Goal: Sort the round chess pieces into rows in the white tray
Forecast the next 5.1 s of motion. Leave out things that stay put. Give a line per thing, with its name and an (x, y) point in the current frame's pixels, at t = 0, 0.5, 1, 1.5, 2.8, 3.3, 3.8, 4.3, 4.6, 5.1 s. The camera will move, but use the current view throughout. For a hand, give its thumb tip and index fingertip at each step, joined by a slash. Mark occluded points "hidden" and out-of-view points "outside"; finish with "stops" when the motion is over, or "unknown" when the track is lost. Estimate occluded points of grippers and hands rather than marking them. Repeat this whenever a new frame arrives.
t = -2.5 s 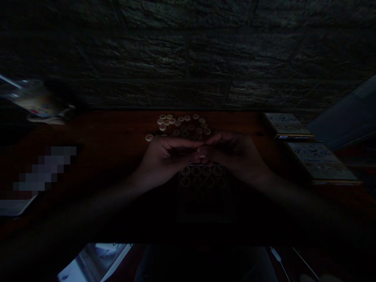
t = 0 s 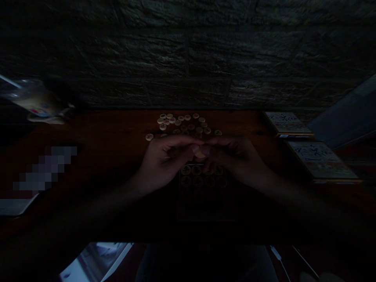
round wooden chess piece with red character: (200, 153) (203, 149) (204, 152) (202, 152) (211, 194) stops
left hand: (201, 148)/(203, 145) (203, 148)/(202, 144) (205, 150)/(210, 152) (201, 149)/(201, 157) (197, 158)/(202, 150) (197, 159)/(202, 152) (198, 158)/(202, 152) (197, 158)/(202, 152) (196, 158)/(202, 152) (193, 152)/(198, 148)
right hand: (200, 154)/(195, 151) (202, 159)/(200, 145) (203, 162)/(203, 150) (208, 163)/(204, 151) (228, 200)/(214, 196) (226, 195)/(214, 196) (227, 197)/(213, 200) (225, 197)/(209, 202) (225, 194)/(216, 203) (234, 160)/(232, 162)

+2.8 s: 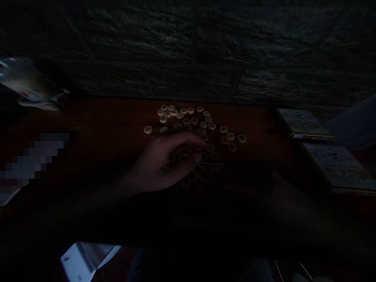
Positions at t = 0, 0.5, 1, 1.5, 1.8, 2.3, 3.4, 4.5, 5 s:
left hand: (200, 156)/(205, 147) (199, 157)/(205, 149) (200, 157)/(205, 149) (199, 157)/(206, 149) (198, 156)/(205, 149) (195, 149)/(201, 145) (188, 141)/(190, 140) (188, 146)/(192, 146) (188, 147)/(193, 149)
right hand: (231, 205)/(216, 200) (229, 199)/(215, 200) (231, 203)/(215, 204) (229, 203)/(211, 207) (230, 200)/(218, 208) (243, 161)/(240, 163) (243, 122)/(235, 120) (237, 128)/(233, 132) (240, 126)/(242, 138)

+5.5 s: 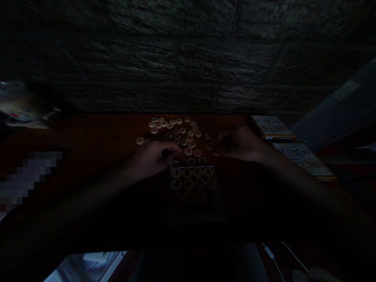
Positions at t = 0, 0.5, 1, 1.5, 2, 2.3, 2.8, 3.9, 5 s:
round wooden chess piece with red character: (216, 150) (215, 152) (204, 146) (192, 153) (192, 155) (190, 157) (190, 155) (191, 158) (191, 162)
left hand: (177, 154)/(182, 155) (177, 153)/(182, 153) (182, 151)/(185, 149) (190, 159)/(191, 154) (190, 155)/(192, 153) (190, 154)/(193, 151) (191, 161)/(193, 154) (195, 167)/(197, 157) (189, 157)/(196, 158)
right hand: (216, 151)/(217, 151) (214, 157)/(211, 151) (203, 152)/(201, 144) (193, 159)/(192, 150) (192, 162)/(191, 153) (192, 160)/(190, 152) (192, 164)/(192, 153) (193, 161)/(192, 156) (190, 165)/(192, 167)

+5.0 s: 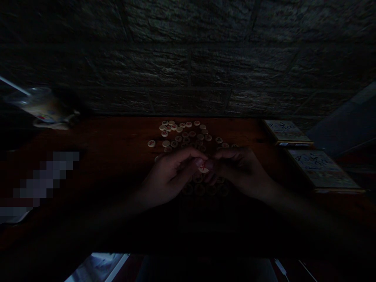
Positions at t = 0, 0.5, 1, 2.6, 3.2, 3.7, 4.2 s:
round wooden chess piece with red character: (204, 167) (205, 164) (204, 162) hidden (223, 200) (224, 201) hidden
left hand: (202, 162)/(208, 162) (207, 174)/(208, 163) (206, 171)/(207, 160) (198, 162)/(207, 159) (198, 165)/(207, 161) stops
right hand: (203, 170)/(204, 172) (204, 178)/(204, 166) (207, 164)/(208, 154) unknown

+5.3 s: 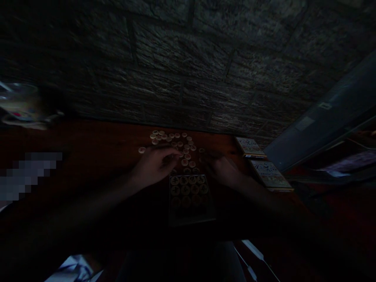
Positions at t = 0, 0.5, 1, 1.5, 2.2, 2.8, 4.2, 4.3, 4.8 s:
round wooden chess piece with red character: (202, 159) (192, 142) (198, 151) (192, 153) (193, 157) (193, 156) (194, 159) stops
left hand: (177, 158)/(182, 157) (176, 154)/(181, 152) (201, 153)/(198, 157) (194, 153)/(193, 151) (194, 159)/(194, 155) (194, 159)/(197, 152) (195, 157)/(195, 156) (195, 157)/(196, 157) (197, 164)/(199, 157)
right hand: (204, 162)/(199, 161) (194, 143)/(192, 145) (195, 154)/(196, 152) (198, 155)/(191, 156) (196, 157)/(196, 164) (195, 157)/(190, 157) (193, 165)/(192, 162) (192, 167)/(192, 163) (196, 157)/(196, 164)

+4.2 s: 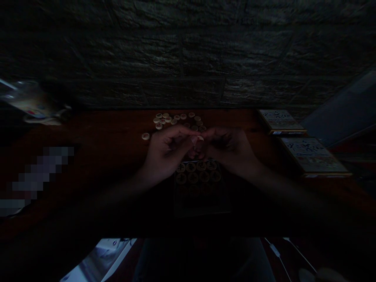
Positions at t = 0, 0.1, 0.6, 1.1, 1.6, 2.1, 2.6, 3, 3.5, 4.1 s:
left hand: (201, 138)/(202, 136) (201, 138)/(203, 138) (205, 147)/(206, 138) (200, 136)/(200, 136) (201, 140)/(203, 135) (204, 145)/(203, 136) (199, 136)/(202, 135) (203, 143)/(204, 133) (206, 149)/(206, 132) (204, 148)/(203, 134)
right hand: (197, 148)/(198, 145) (196, 151)/(198, 146) (200, 138)/(203, 146) (196, 146)/(196, 143) (196, 142)/(198, 142) (196, 143)/(197, 141) (199, 140)/(198, 141) (201, 138)/(200, 138) (196, 143)/(198, 137) (196, 150)/(201, 132)

